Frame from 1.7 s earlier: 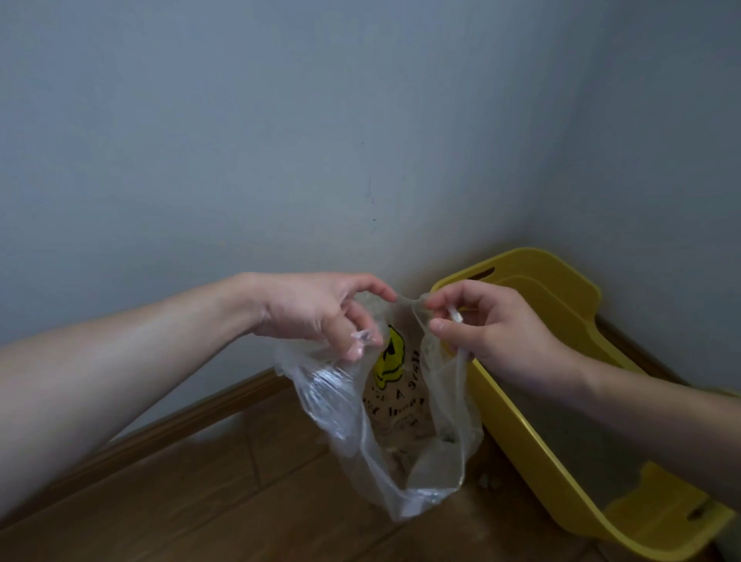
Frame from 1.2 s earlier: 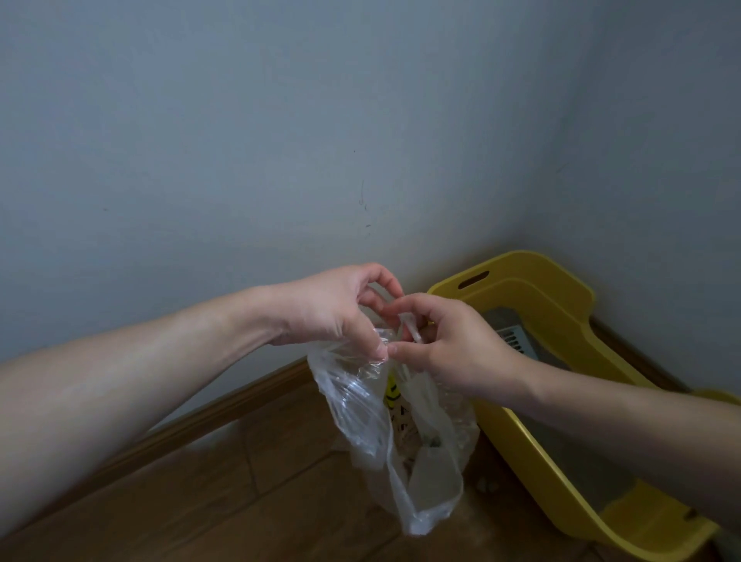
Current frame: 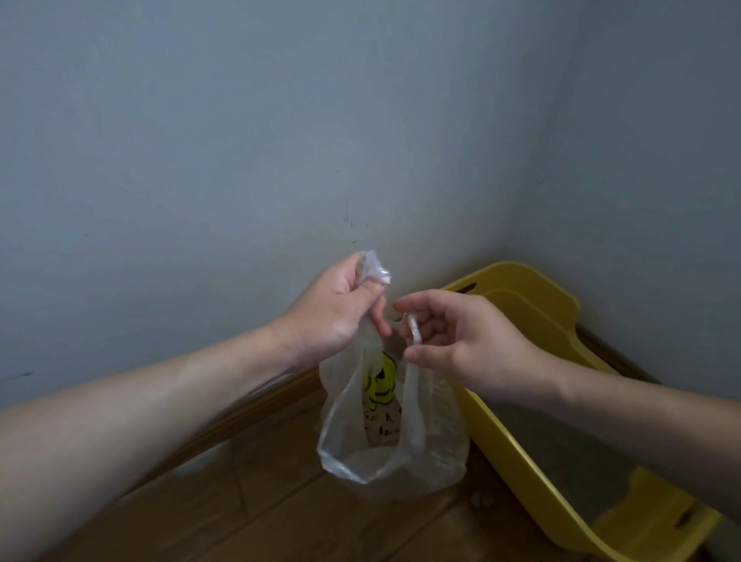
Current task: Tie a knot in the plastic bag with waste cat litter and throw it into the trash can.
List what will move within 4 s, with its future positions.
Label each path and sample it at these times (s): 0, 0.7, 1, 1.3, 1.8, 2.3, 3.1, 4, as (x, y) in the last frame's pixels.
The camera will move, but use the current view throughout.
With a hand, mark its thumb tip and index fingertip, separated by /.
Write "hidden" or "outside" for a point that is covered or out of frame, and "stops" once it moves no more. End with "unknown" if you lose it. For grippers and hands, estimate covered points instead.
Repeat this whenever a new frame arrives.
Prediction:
translucent plastic waste bag: (391, 411) (408, 428) (415, 422) (421, 430) (414, 426) (418, 426) (419, 413) (400, 373)
left hand: (388, 276)/(384, 293) (416, 296)/(409, 318) (395, 261)/(393, 290) (406, 287)/(387, 294) (416, 330)/(401, 302) (414, 340)/(412, 306) (388, 334)/(400, 312) (347, 286)/(338, 303)
right hand: (402, 352)/(391, 303) (385, 342)/(383, 312) (392, 315)/(386, 336) (397, 308)/(409, 350) (390, 319)/(391, 311) (411, 296)/(410, 307) (410, 328)/(415, 321) (430, 280)/(429, 298)

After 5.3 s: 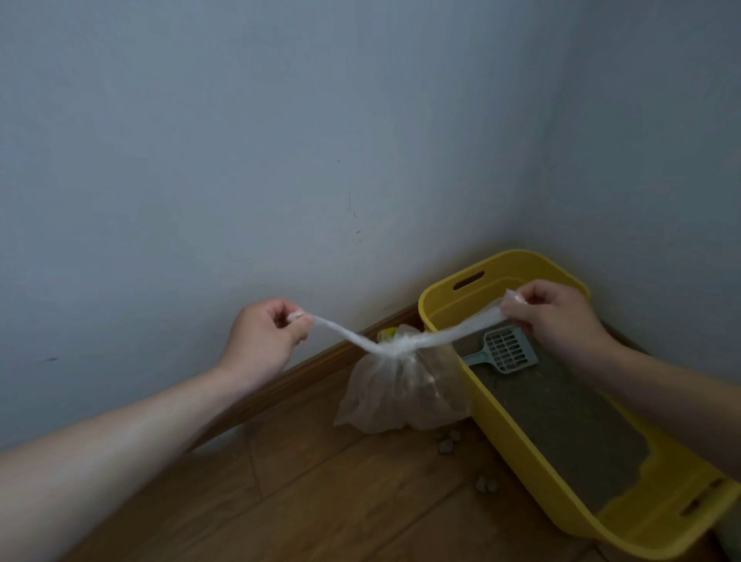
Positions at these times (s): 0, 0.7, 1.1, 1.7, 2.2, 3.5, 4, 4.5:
translucent plastic waste bag: (404, 380) (399, 392) (402, 391) (395, 375) (403, 339) hidden hidden hidden
left hand: (307, 316)/(305, 327) (419, 301)/(418, 268) (407, 285)/(408, 285) (417, 283)/(408, 281) (441, 323)/(429, 244) unknown
right hand: (503, 300)/(504, 308) (427, 293)/(422, 257) (421, 283)/(419, 271) (395, 296)/(396, 301) (399, 218)/(404, 234) unknown

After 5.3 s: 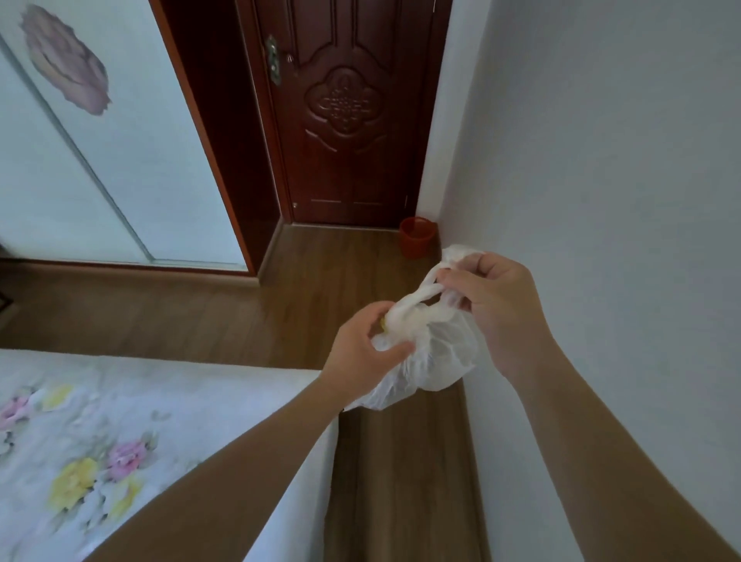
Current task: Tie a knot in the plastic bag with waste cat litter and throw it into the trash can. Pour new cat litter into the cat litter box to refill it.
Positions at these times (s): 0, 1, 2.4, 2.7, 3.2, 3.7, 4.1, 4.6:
translucent plastic waste bag: (425, 345) (417, 169) (421, 223) (419, 241) (416, 233) stops
left hand: (416, 342)/(404, 307) (412, 120)/(411, 107) (420, 186)/(422, 184) (418, 205)/(419, 204) (415, 195)/(418, 191) (413, 143)/(413, 146) (413, 107)/(417, 111) (417, 96)/(415, 104)
right hand: (439, 274)/(444, 286) (421, 81)/(422, 85) (428, 169)/(428, 171) (424, 195)/(424, 196) (422, 192)/(426, 193) (429, 148)/(432, 153) (437, 116)/(447, 121) (431, 115)/(437, 127)

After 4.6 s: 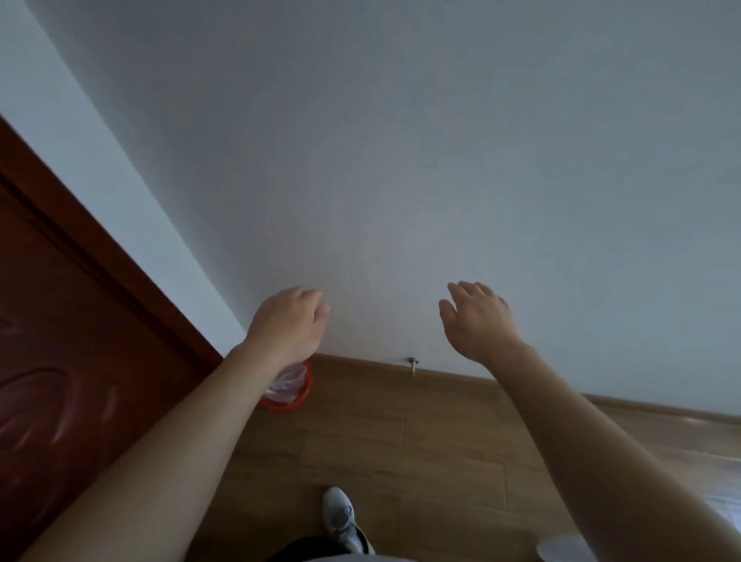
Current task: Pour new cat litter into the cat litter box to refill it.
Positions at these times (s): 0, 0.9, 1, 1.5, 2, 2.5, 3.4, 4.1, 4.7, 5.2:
left hand: (322, 301)/(312, 313) outside/(737, 342) outside outside outside outside outside outside outside outside
right hand: (446, 299)/(451, 299) outside outside outside outside outside outside outside outside outside

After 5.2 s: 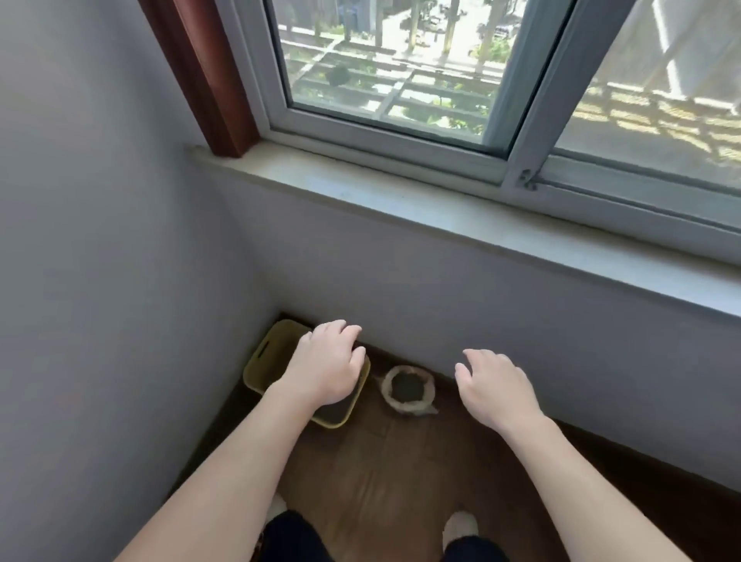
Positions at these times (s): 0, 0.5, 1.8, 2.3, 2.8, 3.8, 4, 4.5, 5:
open printed bag of cat litter: (408, 390) (408, 390) (408, 390) (410, 391) (408, 390) (407, 387) (407, 382) (384, 372) (373, 367)
left hand: (361, 343)/(358, 323) (391, 372)/(385, 348) (396, 389)/(393, 373) (391, 386)/(393, 372) (388, 385)/(390, 370) (387, 388)/(382, 370) (384, 385)/(380, 366) (361, 382)/(359, 369) (348, 378)/(341, 364)
right hand: (463, 361)/(467, 362) (447, 381)/(450, 374) (419, 402)/(424, 385) (414, 414)/(420, 391) (424, 409)/(425, 407) (431, 400)/(432, 398) (431, 395)/(432, 394) (405, 373)/(403, 374) (389, 364)/(384, 365)

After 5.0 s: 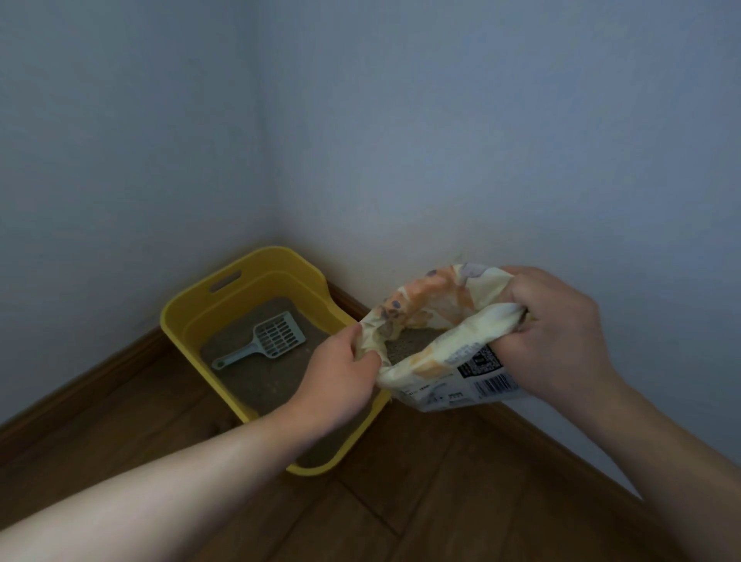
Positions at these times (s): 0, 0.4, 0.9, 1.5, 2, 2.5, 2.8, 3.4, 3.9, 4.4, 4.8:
open printed bag of cat litter: (442, 340) (428, 328) (405, 334) (383, 329) (366, 329) (363, 330) (362, 331) (380, 331) (413, 340) (448, 351) (482, 367)
left hand: (375, 343)/(365, 312) (359, 341)/(354, 313) (343, 341)/(351, 334) (346, 378)/(347, 352) (327, 373)/(337, 351) (325, 371)/(336, 354) (325, 372)/(336, 355) (334, 362)/(343, 344) (354, 361)/(366, 347) (379, 369)/(391, 366) (401, 373)/(418, 379)
right hand: (506, 324)/(500, 316) (481, 298)/(474, 295) (441, 307)/(440, 303) (407, 302)/(400, 292) (375, 315)/(363, 296) (371, 318)/(361, 297) (365, 316)/(356, 297) (406, 317)/(396, 297) (456, 321)/(449, 303) (500, 339)/(495, 322) (541, 357)/(541, 346)

